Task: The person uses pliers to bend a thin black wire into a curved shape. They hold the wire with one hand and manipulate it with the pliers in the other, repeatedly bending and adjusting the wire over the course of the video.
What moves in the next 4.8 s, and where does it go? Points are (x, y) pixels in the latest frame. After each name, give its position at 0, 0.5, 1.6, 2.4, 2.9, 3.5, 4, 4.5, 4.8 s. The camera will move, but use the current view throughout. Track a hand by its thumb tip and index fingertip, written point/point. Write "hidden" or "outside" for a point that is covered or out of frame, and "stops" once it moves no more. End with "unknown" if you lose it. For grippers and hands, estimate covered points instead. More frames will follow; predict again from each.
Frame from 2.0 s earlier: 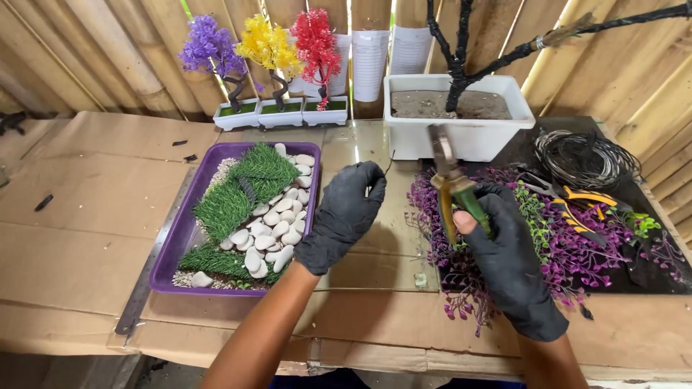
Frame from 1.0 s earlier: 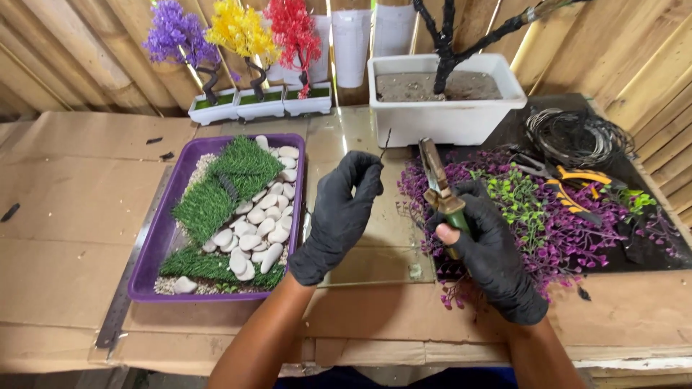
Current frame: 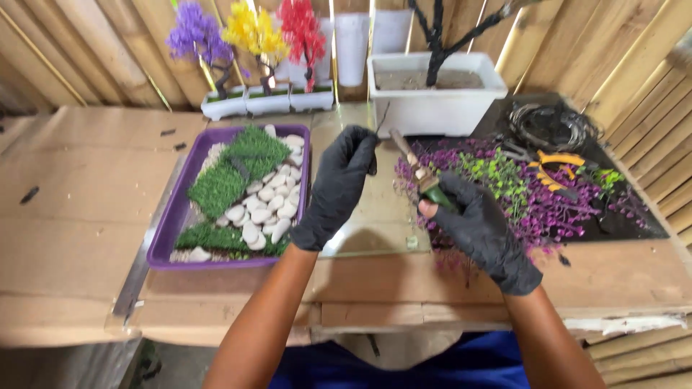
green-handled pliers: (426, 182) (428, 169) (438, 198) (432, 206) (440, 201) (436, 196) (441, 200) stops
short thin black wire: (377, 130) (390, 133) (393, 161) (391, 169) (394, 165) (392, 161) (390, 165) stops
left hand: (369, 139)/(377, 143) (379, 141)/(387, 142) (385, 167)/(390, 165) (385, 175)/(387, 170) (387, 175)/(387, 168) (385, 171)/(386, 167) (380, 174)/(385, 173) (388, 177)/(394, 181) (383, 175)/(393, 184)
right hand: (422, 205)/(428, 192) (427, 193)/(432, 183) (427, 213)/(445, 217) (423, 224)/(441, 228) (431, 217)/(446, 223) (426, 212)/(442, 213) (433, 215)/(445, 213) (433, 213)/(456, 213) (430, 213)/(446, 210)

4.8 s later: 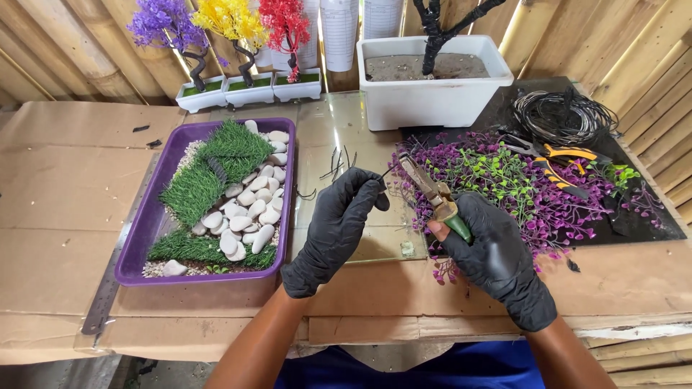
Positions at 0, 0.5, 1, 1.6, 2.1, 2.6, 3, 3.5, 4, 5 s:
green-handled pliers: (443, 205) (442, 209) (448, 215) (450, 212) (444, 216) (444, 215) (443, 217) (447, 212) (452, 207) (415, 212)
short thin black wire: (386, 173) (391, 172) (396, 180) (393, 180) (394, 178) (393, 178) (392, 178) (394, 185) (389, 181) (375, 162)
left hand: (373, 181)/(384, 192) (387, 184)/(390, 188) (388, 193)/(396, 199) (388, 194)/(390, 187) (387, 189)/(392, 183) (385, 190)/(389, 177) (385, 190)/(389, 177) (391, 192)/(395, 182) (380, 169)/(382, 162) (363, 165)/(368, 162)
right hand: (427, 221)/(444, 216) (423, 226)/(440, 218) (435, 235)/(455, 213) (435, 233)/(453, 217) (431, 235)/(447, 227) (436, 233)/(454, 241) (431, 238)/(448, 241) (440, 244)/(455, 216) (445, 225)/(469, 237) (411, 231)/(423, 218)

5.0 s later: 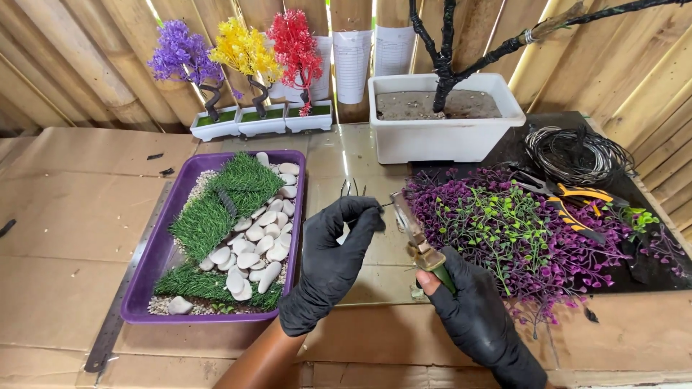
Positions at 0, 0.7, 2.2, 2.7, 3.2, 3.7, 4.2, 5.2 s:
green-handled pliers: (426, 254) (432, 259) (437, 253) (439, 251) (435, 245) (452, 242) (453, 242) (437, 275)
short thin black wire: (386, 204) (391, 211) (395, 206) (397, 203) (391, 203) (396, 210) (395, 209) (398, 219)
left hand: (374, 211)/(379, 208) (378, 222)/(380, 212) (390, 220)/(396, 208) (387, 221)/(398, 209) (384, 216)/(392, 207) (390, 222)/(393, 218) (393, 224)/(400, 226) (393, 226)/(400, 222)
right hand: (422, 275)/(434, 260) (428, 279)/(445, 289) (430, 271)/(445, 264) (437, 268)/(444, 277) (431, 267)/(452, 270) (445, 270)/(455, 256) (450, 272)/(461, 255) (438, 294)/(426, 294)

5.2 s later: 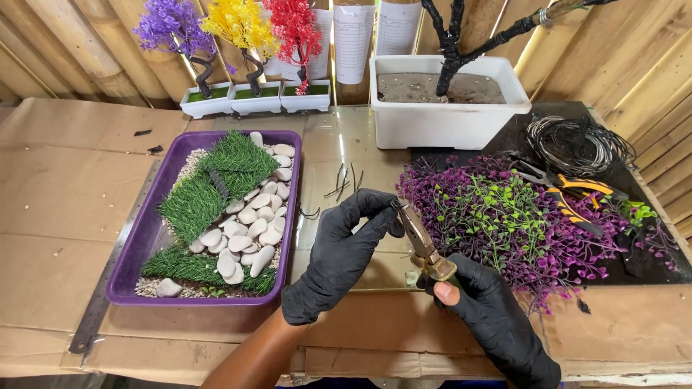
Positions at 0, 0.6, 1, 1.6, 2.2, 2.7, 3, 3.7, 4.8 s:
green-handled pliers: (435, 264) (433, 270) (447, 276) (456, 270) (452, 274) (456, 279) (452, 282) (452, 262) (456, 263)
short thin black wire: (397, 205) (401, 209) (402, 218) (410, 218) (404, 233) (408, 233) (402, 243) (398, 228) (393, 240)
left hand: (393, 212)/(400, 208) (395, 220)/(400, 204) (397, 218)/(408, 208) (404, 221)/(409, 216) (396, 222)/(402, 221) (409, 238)/(420, 238) (406, 234)/(415, 234) (400, 225)/(408, 224) (401, 224)/(408, 223)
right hand: (435, 283)/(422, 282) (442, 284)/(420, 289) (448, 292)/(452, 310) (454, 289)/(476, 303) (446, 297)/(471, 306) (456, 297)/(474, 313) (456, 297)/(441, 285) (455, 285)/(471, 286) (447, 290)/(469, 283)

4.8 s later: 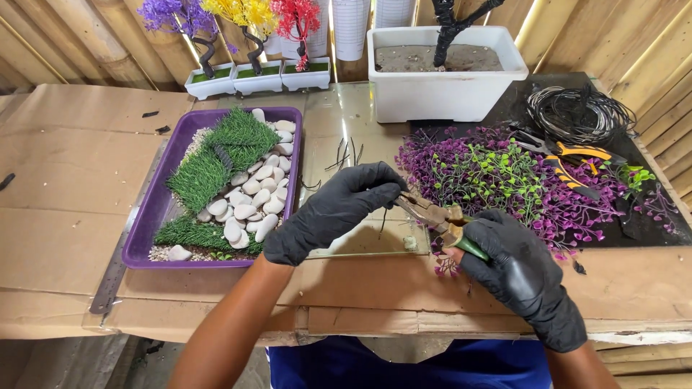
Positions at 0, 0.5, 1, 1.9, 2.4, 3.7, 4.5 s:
green-handled pliers: (452, 227) (461, 217) (459, 216) (451, 220) (447, 221) (440, 217) (485, 214)
short thin black wire: (389, 205) (400, 194) (401, 190) (397, 189) (396, 185) (388, 186) (406, 203)
left hand: (396, 188)/(403, 187) (400, 191)/(386, 193) (393, 188)/(417, 173) (396, 178)/(386, 193) (394, 175)/(375, 191) (372, 166)/(387, 172) (386, 198)/(397, 216)
right hand: (443, 253)/(464, 246) (470, 248)/(486, 243) (457, 242)/(493, 248) (449, 245)/(472, 246) (444, 243)/(474, 251) (435, 240)/(448, 240) (488, 231)/(507, 228)

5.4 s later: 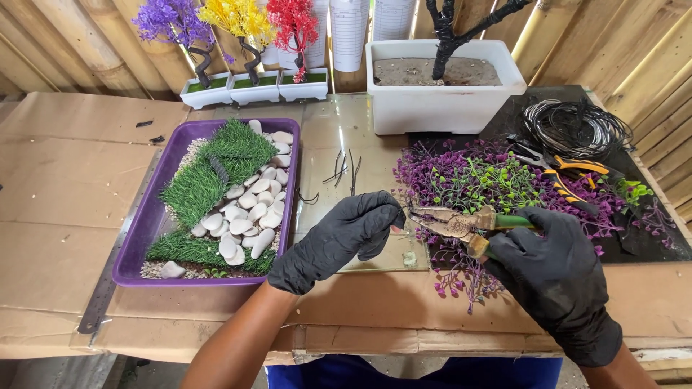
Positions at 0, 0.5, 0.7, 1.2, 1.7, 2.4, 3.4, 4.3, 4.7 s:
green-handled pliers: (478, 229) (459, 227) (468, 223) (460, 224) (454, 250) (475, 255) (442, 273) (442, 269) (439, 262)
short thin black wire: (408, 211) (399, 192) (394, 192) (400, 191) (403, 200) (412, 214) (410, 205) stops
left hand: (392, 213)/(400, 229) (387, 203)/(396, 215) (380, 197)/(391, 212) (383, 203)/(397, 213) (390, 209)/(397, 198) (391, 220)/(406, 212) (393, 217)/(403, 203) stops
right hand: (484, 255)/(498, 240) (451, 253)/(465, 248) (457, 250)/(468, 242) (457, 252)/(468, 244) (453, 272)/(482, 289) (467, 278)/(471, 272) (451, 288)/(426, 279) (443, 286)/(432, 294) (434, 281)/(466, 300)

